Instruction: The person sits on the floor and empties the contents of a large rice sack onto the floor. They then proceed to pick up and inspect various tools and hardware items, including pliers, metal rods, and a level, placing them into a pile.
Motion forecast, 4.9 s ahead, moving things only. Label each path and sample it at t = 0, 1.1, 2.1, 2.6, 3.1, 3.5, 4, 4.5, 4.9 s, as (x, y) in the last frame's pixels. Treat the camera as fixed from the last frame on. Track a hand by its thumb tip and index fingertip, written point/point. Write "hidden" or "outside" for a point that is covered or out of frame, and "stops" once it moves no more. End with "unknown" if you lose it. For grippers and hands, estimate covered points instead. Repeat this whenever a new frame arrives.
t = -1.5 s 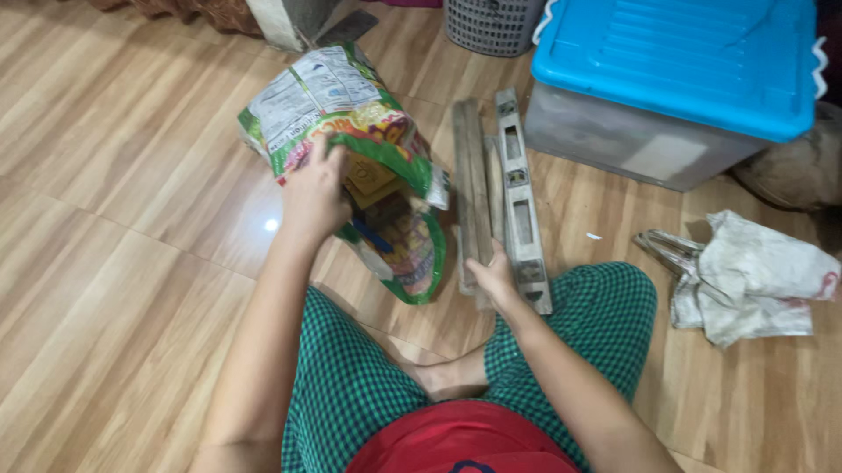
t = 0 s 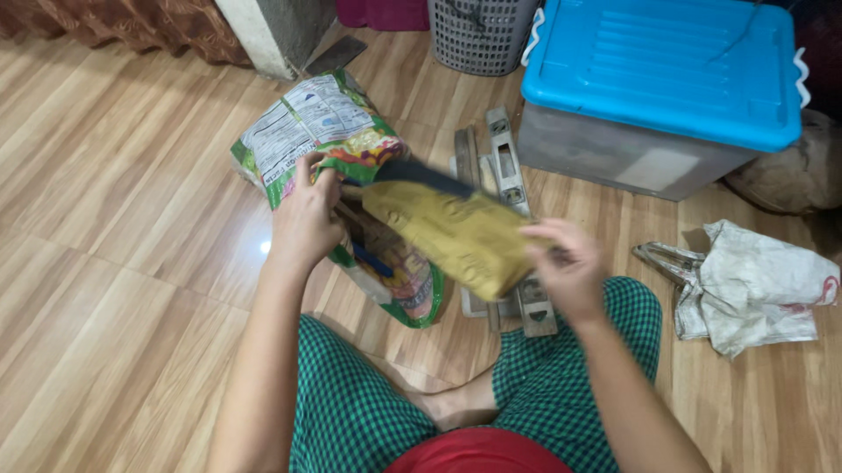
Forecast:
green printed rice sack: (335, 158) (342, 163) (369, 184) (344, 181) (352, 211) (358, 204) (344, 222) (340, 188) (328, 138)
folded yellow sandpaper: (450, 233) (640, 93) stops
left hand: (332, 208)/(337, 179) (334, 214)/(339, 186) (301, 148)/(328, 113) (380, 275)/(408, 221) (283, 203)/(272, 211) (303, 228)/(292, 219) (304, 263)/(266, 257) (221, 215)/(230, 220) (278, 237)/(284, 248)
right hand: (531, 248)/(528, 233) (436, 251)/(425, 244) (430, 181)/(436, 122) (457, 192)/(438, 180) (429, 271)/(430, 262) (423, 264)/(441, 266) (369, 221)/(385, 227) (362, 198)/(394, 201) (355, 145)/(363, 124)

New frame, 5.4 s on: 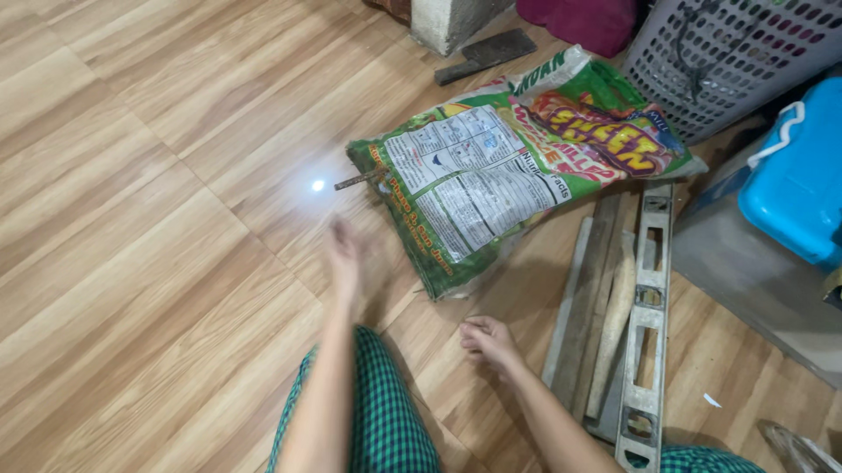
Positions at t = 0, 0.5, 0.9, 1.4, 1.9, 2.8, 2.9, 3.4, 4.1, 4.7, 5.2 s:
green printed rice sack: (513, 164) (539, 147) (551, 138) (526, 158) (540, 175) (621, 317) (620, 338) (638, 377) (582, 319) (718, 285) (623, 393)
left hand: (358, 230)/(352, 222) (380, 122)/(368, 115) (406, 114)/(384, 102) (383, 247)/(370, 247) (384, 289)/(381, 280) (487, 366)/(492, 368) (516, 418)/(522, 432) (475, 463)/outside (490, 420)/(498, 407) (570, 284)/(580, 259) (489, 372)/(493, 379)
right hand: (464, 323)/(465, 322) (436, 273)/(432, 281) (439, 284)/(438, 298) (523, 356)/(524, 358) (542, 349)/(543, 363) (792, 428)/(785, 435) (798, 457)/(792, 465) outside/(601, 469) (575, 441)/(562, 456) (680, 321)/(639, 280) (447, 382)/(433, 356)

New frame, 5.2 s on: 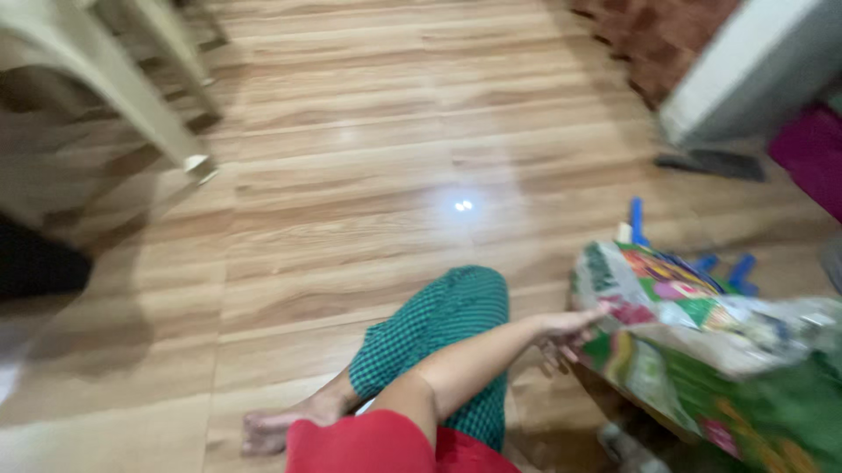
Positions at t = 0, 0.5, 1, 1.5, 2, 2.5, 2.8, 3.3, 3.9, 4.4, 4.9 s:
green printed rice sack: (710, 348) (710, 396) (715, 382) outside outside outside outside outside outside outside outside
left hand: (605, 304)/(592, 332) (596, 354)/(583, 317) (604, 326)/(609, 323) (649, 254)/(647, 253) (693, 205)/(690, 207) (691, 297)/(702, 248) (669, 359)/(695, 307) (689, 364)/(686, 360) (660, 309)/(647, 310) (635, 270)/(642, 265) (652, 252)/(666, 233)
right hand: (612, 238)/(601, 234) outside/(748, 472) (744, 454)/(729, 442) outside outside outside outside unknown

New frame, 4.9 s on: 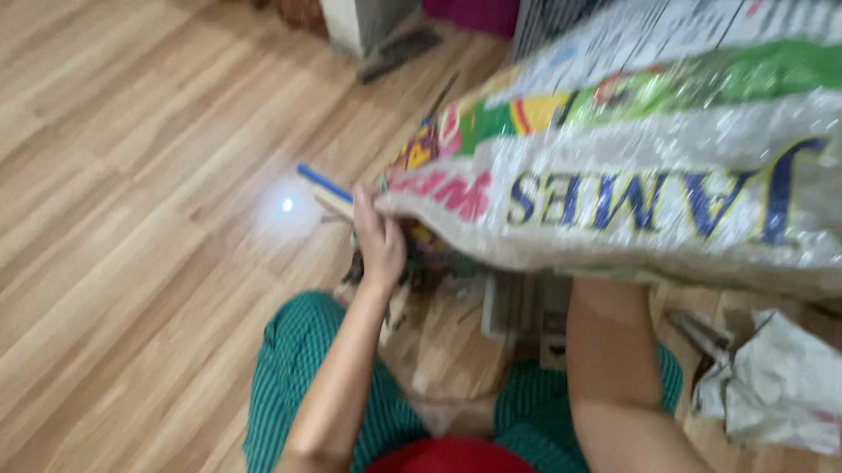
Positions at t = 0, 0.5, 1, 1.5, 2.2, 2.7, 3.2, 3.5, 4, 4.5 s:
green printed rice sack: (618, 158) (595, 141) (633, 251) (635, 307) (592, 229) (592, 231) (593, 233) (524, 107) (529, 118) (522, 107)
left hand: (382, 213)/(378, 191) (422, 196)/(415, 182) (474, 293)/(463, 270) (413, 241)/(404, 242) (392, 255)/(398, 260) (456, 335)/(439, 291) (467, 275)/(456, 261) (422, 201)/(419, 189) (433, 208)/(433, 204) (415, 196)/(412, 193)

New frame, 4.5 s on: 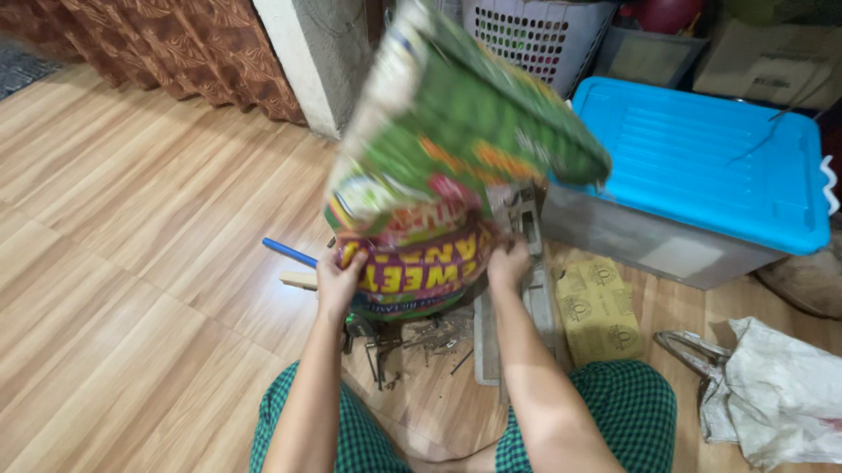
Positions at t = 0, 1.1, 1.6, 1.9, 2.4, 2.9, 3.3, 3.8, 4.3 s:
green printed rice sack: (441, 164) (401, 147) (422, 142) (342, 155) (267, 151) (182, 182) (149, 232) (151, 262) (135, 255)
grey stone: hidden hidden hidden hidden hidden hidden (367, 253) (333, 286) (318, 293)
left hand: (362, 252)/(361, 251) (311, 180)/(309, 172) (317, 148)/(314, 138) (274, 209)/(265, 202) (398, 270)/(340, 232) (323, 242)/(311, 243) (265, 267)/(251, 263) (224, 286)/(214, 297) (269, 276)/(262, 262)
right hand: (504, 235)/(505, 237) (494, 200)/(495, 216) (472, 215)/(467, 225) (421, 193)/(423, 206) (342, 186)/(355, 197) (403, 240)/(410, 218) (354, 269)/(370, 240) (324, 281)/(335, 261) (321, 286)/(333, 268)

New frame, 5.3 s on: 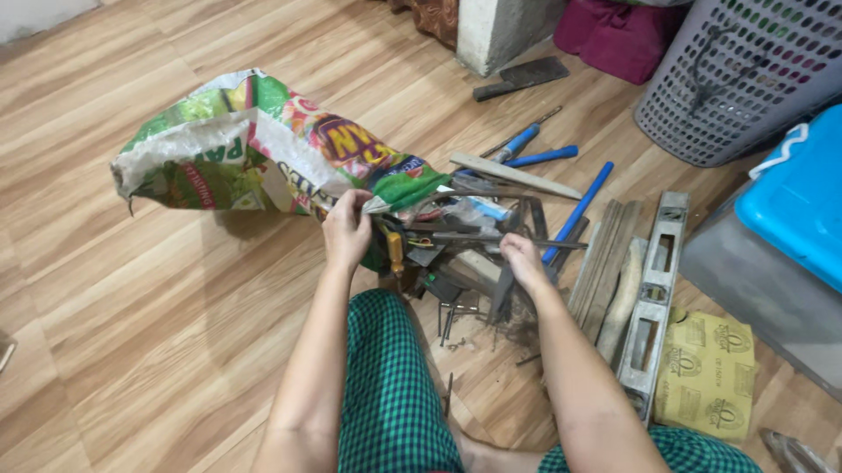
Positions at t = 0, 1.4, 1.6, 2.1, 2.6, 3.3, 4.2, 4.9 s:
green printed rice sack: (283, 158) (297, 174) (293, 162) (324, 103) (336, 105) (448, 96) (504, 104) (513, 139)
dark metal rod: (507, 240) (533, 246) (533, 246) (533, 246) (533, 246) hidden hidden hidden
left hand: (364, 210)/(367, 195) (326, 210)/(303, 208) (334, 192)/(323, 184) (421, 180)/(415, 170) (383, 214)/(397, 228) (405, 164)/(401, 156) (421, 141)/(421, 130) (425, 148)/(432, 143)
right hand: (507, 249)/(503, 253) (404, 265)/(424, 223) (427, 253)/(452, 226) (426, 210)/(426, 201) (461, 177)/(464, 182) (555, 158)/(556, 166) (607, 173)/(612, 178) (604, 194)/(620, 194)

